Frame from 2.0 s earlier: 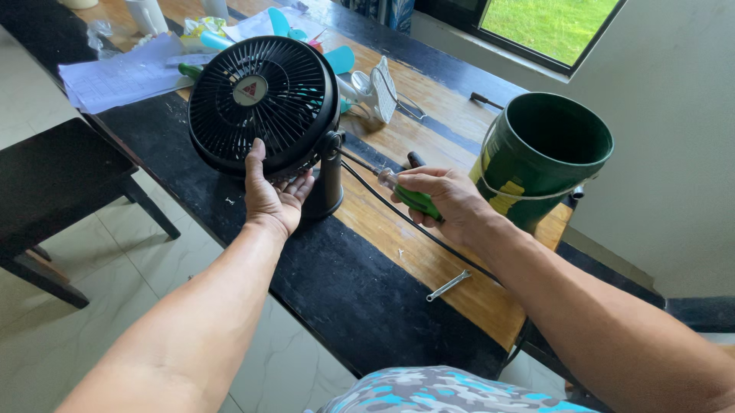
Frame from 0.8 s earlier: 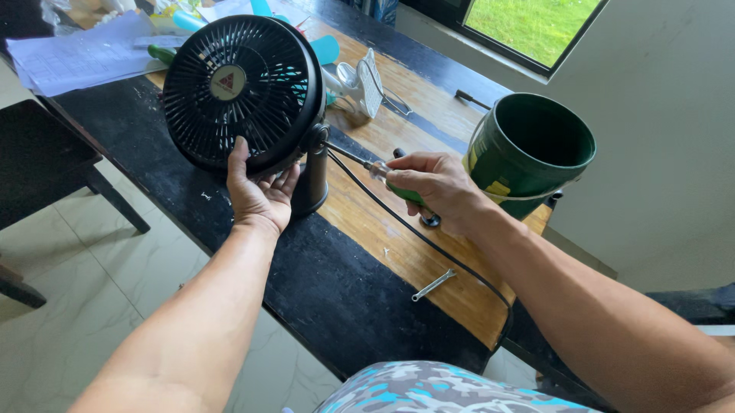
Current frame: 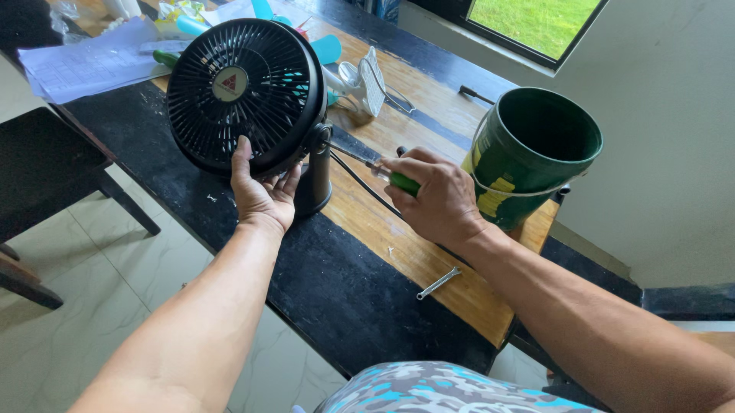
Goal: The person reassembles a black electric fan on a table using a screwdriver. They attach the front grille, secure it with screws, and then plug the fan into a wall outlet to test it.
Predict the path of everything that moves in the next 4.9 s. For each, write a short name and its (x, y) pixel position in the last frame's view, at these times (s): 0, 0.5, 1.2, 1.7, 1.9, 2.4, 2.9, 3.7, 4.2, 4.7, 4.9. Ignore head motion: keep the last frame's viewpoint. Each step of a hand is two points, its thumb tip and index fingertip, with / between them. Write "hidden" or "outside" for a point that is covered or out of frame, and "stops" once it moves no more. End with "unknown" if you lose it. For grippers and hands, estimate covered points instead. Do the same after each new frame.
black electric fan: (248, 106) (249, 104) (255, 104) (255, 107) (258, 108) (268, 107) (258, 110) stops
green-handled screwdriver: (397, 180) (402, 176) (404, 190) (388, 187) stops
round black cap: (432, 218) (432, 218) (432, 218) (432, 218) (432, 218) (432, 218) (414, 192) (326, 191) (360, 201) (372, 208) (372, 215)
left hand: (238, 140)/(275, 147) (237, 143)/(282, 146) (246, 140)/(287, 147) (198, 144)/(233, 161) (169, 81)/(196, 86) (194, 52)/(206, 65) (185, 69)/(164, 77) (339, 200)/(335, 175) (350, 201)/(365, 195) (361, 205)/(376, 209) (357, 212)/(369, 218)
right hand: (388, 188)/(381, 165) (383, 190)/(381, 164) (403, 202)/(401, 178) (392, 198)/(389, 177) (388, 191)/(396, 172) (442, 216)/(446, 203) (420, 191)/(422, 193) (348, 195)/(341, 200) (371, 201)/(371, 196) (371, 224)/(389, 188) (369, 230)/(380, 195)

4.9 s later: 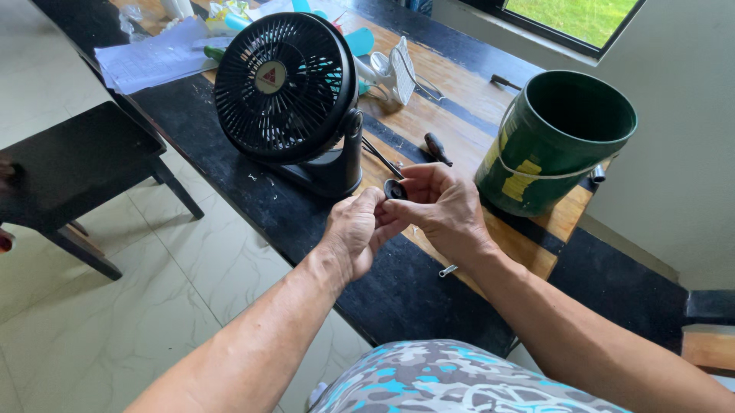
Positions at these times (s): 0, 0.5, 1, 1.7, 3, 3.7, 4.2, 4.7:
round black cap: (395, 190) (395, 190) (415, 169) (401, 186) (345, 186) (389, 199) (396, 193) (401, 210)
small white tissue wad: hidden hidden hidden hidden (383, 148) (396, 194) (408, 199) (424, 201)
left hand: (381, 190)/(392, 196) (379, 185)/(396, 194) (375, 178)/(388, 189) (396, 182)/(396, 196) (343, 181)/(346, 185) (390, 190)/(387, 198) (400, 188)/(395, 192) (400, 199)/(403, 209)
right hand: (391, 204)/(403, 173) (395, 205)/(393, 178) (413, 187)/(413, 153) (401, 195)/(388, 173) (390, 145)/(390, 135) (399, 193)/(399, 191) (411, 196)/(412, 198) (431, 194)/(429, 192)

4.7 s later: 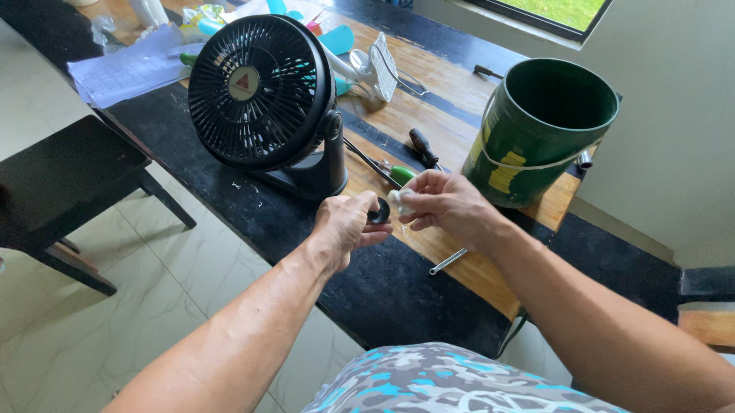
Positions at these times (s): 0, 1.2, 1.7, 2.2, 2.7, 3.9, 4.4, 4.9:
round black cap: (378, 211) (381, 204) (366, 190) (368, 196) (370, 192) (363, 183) (380, 183) (383, 189)
small white tissue wad: (400, 201) hidden (390, 194) (376, 202) (390, 187) (374, 205) stops
left hand: (376, 200)/(380, 210) (389, 208)/(389, 214) (358, 184)/(366, 196) (366, 194)/(376, 211) (365, 189)/(373, 201) (358, 181)/(365, 183) (375, 184)/(392, 196) (372, 189)/(386, 198)
right hand: (405, 192)/(404, 191) (386, 196)/(388, 194) (390, 187)/(395, 186) (379, 199)/(383, 196) (392, 184)/(398, 184) (396, 175)/(386, 181) (414, 167)/(402, 171) (412, 184)/(401, 183)

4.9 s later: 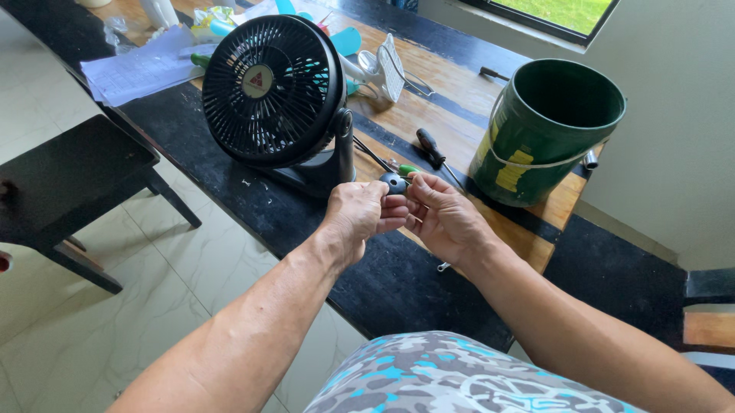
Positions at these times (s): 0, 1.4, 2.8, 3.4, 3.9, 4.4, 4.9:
black electric fan: (274, 99) (274, 99) (258, 94) (256, 100) (274, 124) (265, 135) (255, 121)
round black cap: (393, 184) (392, 172) (193, 59) (189, 88) (205, 138) (206, 118) (184, 81)
left hand: (382, 183)/(396, 193) (317, 126)/(316, 132) (187, 49)/(201, 53) (188, 76)/(201, 78) (203, 132)/(210, 138) (201, 106)/(213, 113) (173, 68)/(190, 76)
right hand: (421, 179)/(411, 178) (397, 167)/(392, 165) (304, 148)/(329, 167) (291, 131)/(347, 120) (332, 132)/(346, 120) (351, 143)/(353, 141) (364, 131)/(327, 140)

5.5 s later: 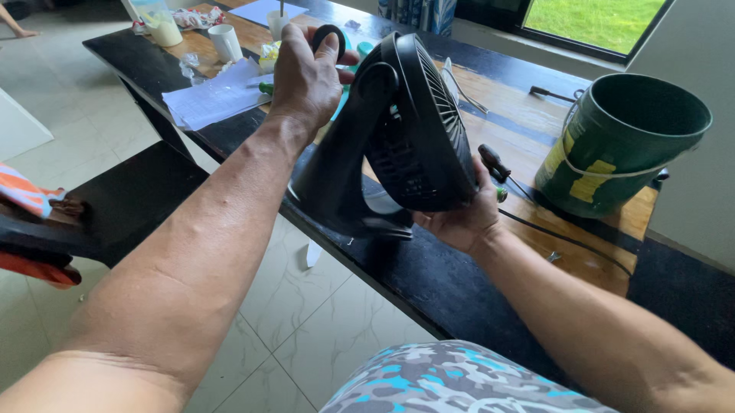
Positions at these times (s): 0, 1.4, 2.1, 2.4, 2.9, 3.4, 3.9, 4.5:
black electric fan: (396, 132) (363, 122) (400, 126) (412, 122) (398, 133) (397, 138) (414, 142) (416, 138)
round black cap: (327, 42) (290, 130) (381, 104) (375, 101) (387, 151) (433, 183) (451, 209) (450, 218)
left hand: (331, 38)/(327, 40) (295, 125)/(287, 126) (390, 102)/(380, 100) (382, 98)/(371, 99) (392, 145)/(387, 146) (438, 176)/(431, 179) (457, 206)/(451, 207) (456, 212)/(447, 208)
right hand: (478, 155)/(423, 165) (392, 80)/(381, 88) (438, 107)/(425, 115) (467, 146)/(459, 149) (403, 208)/(423, 182) (421, 204)/(438, 181) (440, 215)/(454, 188) (494, 212)/(490, 196)

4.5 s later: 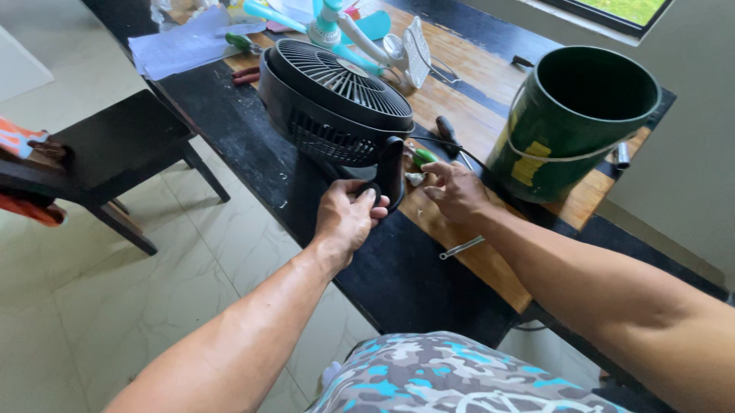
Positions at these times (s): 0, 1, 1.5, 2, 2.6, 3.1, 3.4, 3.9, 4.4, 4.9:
black electric fan: (335, 109) (325, 115) (317, 115) (318, 119) (327, 117) (335, 115) (334, 113) (321, 114) stops
round black cap: (369, 194) (369, 187) (364, 189) (367, 187) hidden hidden hidden (378, 205) (398, 201) (415, 192)
small white tissue wad: (415, 179) (390, 168) (382, 172) (388, 170) (416, 160) (407, 149) (403, 156) (436, 211) (425, 213) (409, 215)
left hand: (372, 189)/(369, 183) (375, 186)/(387, 183) (368, 189)/(380, 180) (371, 191)/(381, 183) (380, 188)/(388, 176) (381, 186)/(387, 173) (387, 185)/(396, 176) (381, 203)/(375, 197) (401, 199)/(406, 200) (412, 193)/(416, 184)
right hand: (430, 191)/(430, 174) (396, 169)/(394, 163) (386, 172)/(384, 166) (379, 172)/(385, 177) (423, 157)/(417, 158) (405, 151)/(413, 156) (404, 158)/(411, 164) (435, 208)/(441, 214) (401, 211)/(409, 203) (417, 204)/(417, 205)

